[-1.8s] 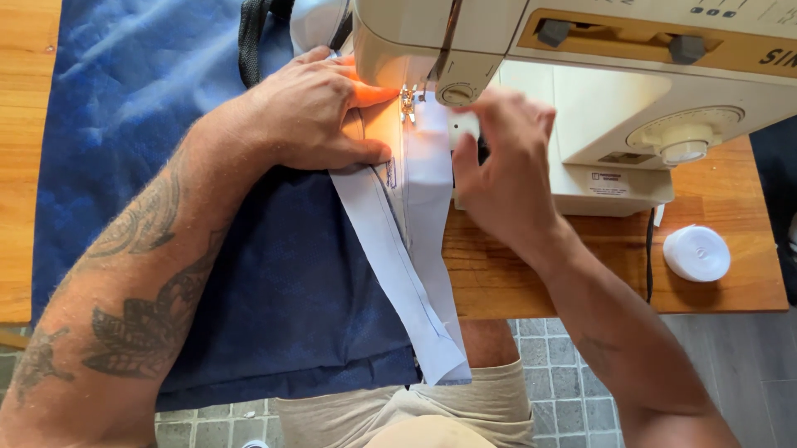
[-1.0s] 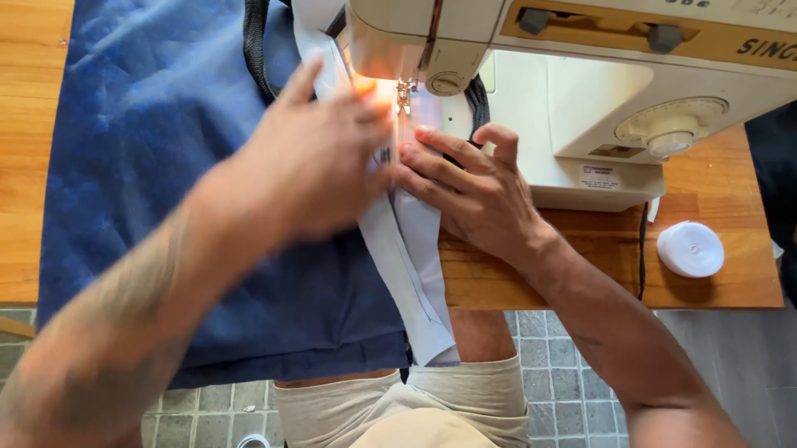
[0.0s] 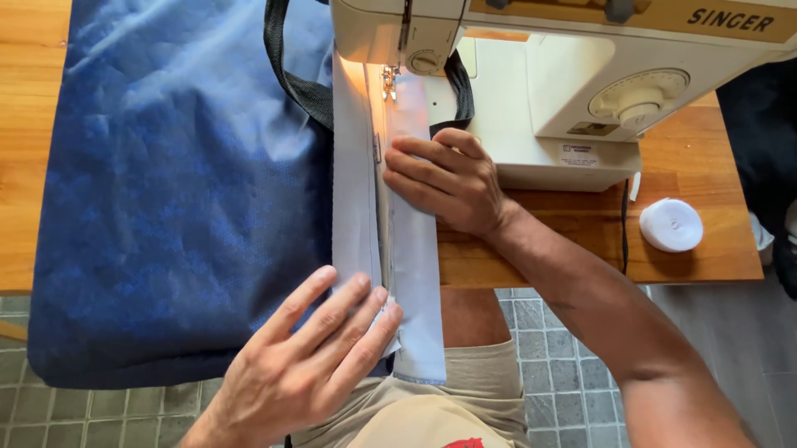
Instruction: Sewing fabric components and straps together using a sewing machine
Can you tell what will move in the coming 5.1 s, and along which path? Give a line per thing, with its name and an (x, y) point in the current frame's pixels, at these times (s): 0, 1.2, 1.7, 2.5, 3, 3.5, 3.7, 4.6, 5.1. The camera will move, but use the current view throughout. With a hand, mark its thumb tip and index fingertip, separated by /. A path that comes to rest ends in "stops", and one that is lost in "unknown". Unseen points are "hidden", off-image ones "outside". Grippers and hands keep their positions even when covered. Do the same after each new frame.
blue fabric bag with black straps: (224, 187) (251, 181) (303, 205) (315, 204) (270, 192) (235, 181) (225, 174) (231, 174) (236, 183)
left hand: (385, 341)/(396, 308) (417, 122)/(366, 136) (358, 111)/(345, 129) (389, 124)/(362, 140) (394, 164)/(368, 132) (397, 164)/(395, 113) (391, 176)/(388, 128) (386, 182)/(396, 124) (375, 157)/(366, 128)
right hand: (399, 179)/(386, 176) (416, 160)/(410, 149) (411, 164)/(417, 159) (445, 160)/(444, 144) (414, 140)/(420, 143) (419, 109)/(436, 108) (463, 87)/(473, 73) (448, 78)/(443, 76) (440, 178)/(393, 131)

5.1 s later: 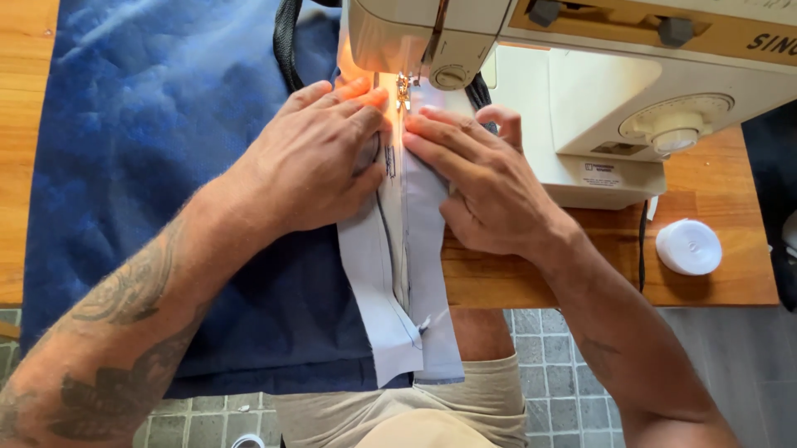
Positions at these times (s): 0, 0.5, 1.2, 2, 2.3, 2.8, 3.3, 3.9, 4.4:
blue fabric bag with black straps: (237, 193) (253, 199) (261, 186) (265, 190) (261, 190) (259, 185) (256, 186) (248, 180) (255, 183)
left hand: (386, 166)/(377, 135) (380, 114)/(341, 101) (367, 106)/(326, 110) (366, 94)/(353, 104) (364, 95)/(368, 94) (384, 118)/(370, 97) (381, 99)/(382, 78) (391, 91)/(387, 50) (387, 117)/(389, 103)
right hand: (456, 191)/(408, 141) (430, 169)/(408, 147) (466, 190)/(407, 138) (438, 173)/(404, 131) (434, 169)/(404, 129) (443, 192)/(399, 151) (458, 189)/(402, 146) (439, 181)/(403, 140) (437, 183)/(402, 141)

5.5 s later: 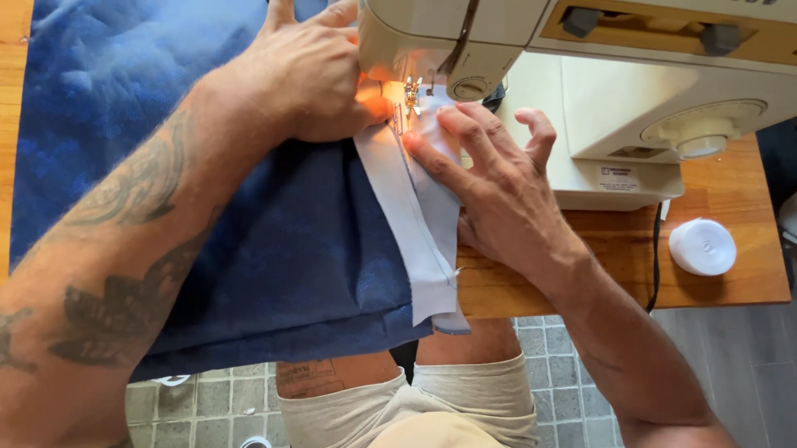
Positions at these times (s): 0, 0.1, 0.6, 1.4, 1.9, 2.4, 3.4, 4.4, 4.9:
blue fabric bag with black straps: (255, 187) (252, 185) (252, 190) (254, 192) (248, 185) (250, 176) (254, 169) (253, 161) (252, 156)
left hand: (383, 101)/(391, 99) (387, 110)/(397, 111) (434, 145)/(423, 63) (388, 118)/(330, 123) (384, 103)/(385, 98) (390, 103)/(383, 94) (385, 165)/(401, 91) (383, 122)/(394, 85) (365, 106)/(355, 107)
right hand: (448, 192)/(411, 144) (458, 193)/(411, 143) (498, 167)/(451, 141) (446, 200)/(413, 145) (471, 202)/(411, 136) (461, 219)/(412, 154) (458, 210)/(413, 171) (448, 189)/(414, 146) (468, 189)/(413, 153)

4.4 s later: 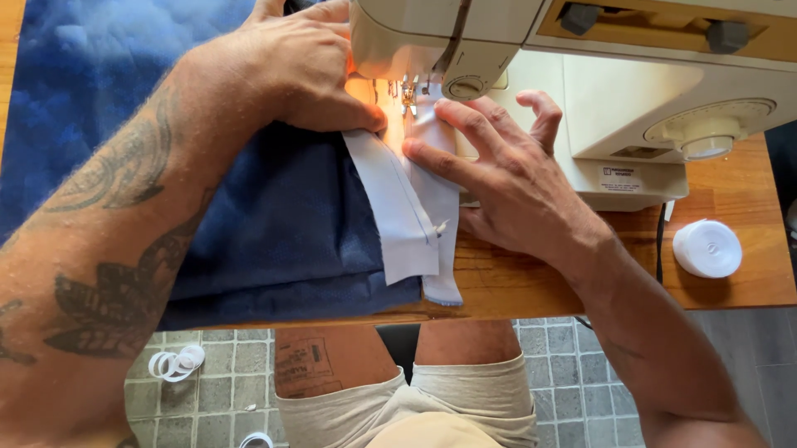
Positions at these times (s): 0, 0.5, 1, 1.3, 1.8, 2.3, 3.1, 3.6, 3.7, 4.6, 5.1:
blue fabric bag with black straps: (249, 162) (248, 157) (235, 162) (231, 162) (233, 165) (218, 162) (215, 153) (214, 163) (221, 170) (212, 152) (238, 143)
left hand: (381, 123)/(393, 84) (364, 106)/(354, 107) (384, 252)/(389, 273) (402, 276)/(395, 304) (416, 260)/(422, 255) (414, 269)/(416, 264) (405, 264)/(407, 255) (425, 285)/(414, 254) (446, 304)/(428, 247) (376, 176)/(385, 97) (368, 122)/(409, 64)
right hand: (447, 191)/(412, 148) (468, 192)/(412, 155) (454, 172)/(417, 159) (454, 175)/(419, 166) (466, 190)/(418, 181) (494, 99)/(500, 80) (476, 84)/(479, 77) (486, 93)/(486, 82) (488, 96)/(487, 85) (455, 162)/(415, 158) (480, 173)/(409, 168)

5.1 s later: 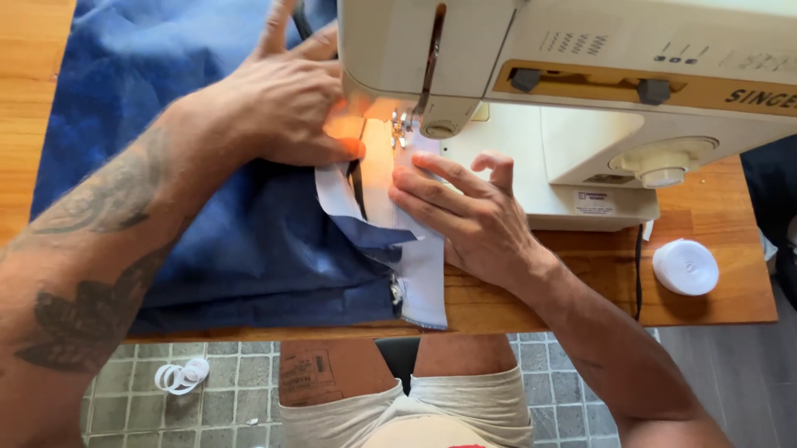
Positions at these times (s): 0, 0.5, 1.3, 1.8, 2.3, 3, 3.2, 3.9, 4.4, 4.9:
blue fabric bag with black straps: (243, 174) (252, 184) (250, 175) (254, 175) (244, 172) (248, 163) stops
left hand: (359, 153)/(397, 101) (379, 160)/(396, 117) (385, 132)/(389, 113) (367, 161)/(398, 129) (366, 164)/(390, 132) (368, 144)/(392, 120) (375, 153)/(391, 105) (379, 227)/(391, 238) (381, 234)/(380, 256) (372, 231)/(373, 265)
right hand: (458, 198)/(394, 194) (438, 199)/(394, 201) (433, 202)/(396, 187) (458, 209)/(391, 200) (457, 211)/(402, 202) (455, 203)/(413, 198) (440, 207)/(416, 221) (434, 211)/(413, 219) (454, 217)/(417, 228) (445, 225)/(415, 237)

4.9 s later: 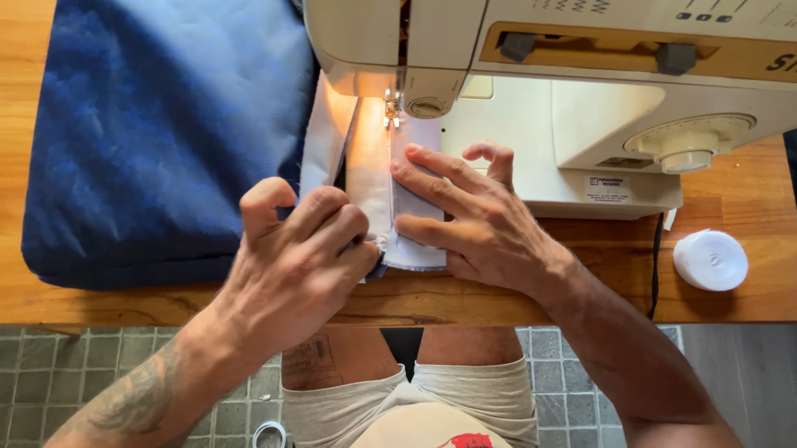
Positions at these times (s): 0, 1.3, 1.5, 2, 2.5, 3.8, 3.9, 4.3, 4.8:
left hand: (350, 223)/(351, 259) (364, 247)/(366, 237) (367, 254)/(369, 239) (384, 234)/(381, 248) (380, 229)/(374, 247) (381, 248)/(393, 240) (381, 246)/(391, 238) (387, 243)/(388, 241) (389, 240)/(382, 242)
right hand: (434, 216)/(402, 228) (392, 233)/(390, 230) (396, 227)/(389, 230) (398, 240)/(400, 242) (393, 243)/(395, 246) (408, 237)/(420, 253) (406, 241)/(422, 256) (416, 245)/(418, 247) (405, 242)/(403, 244)

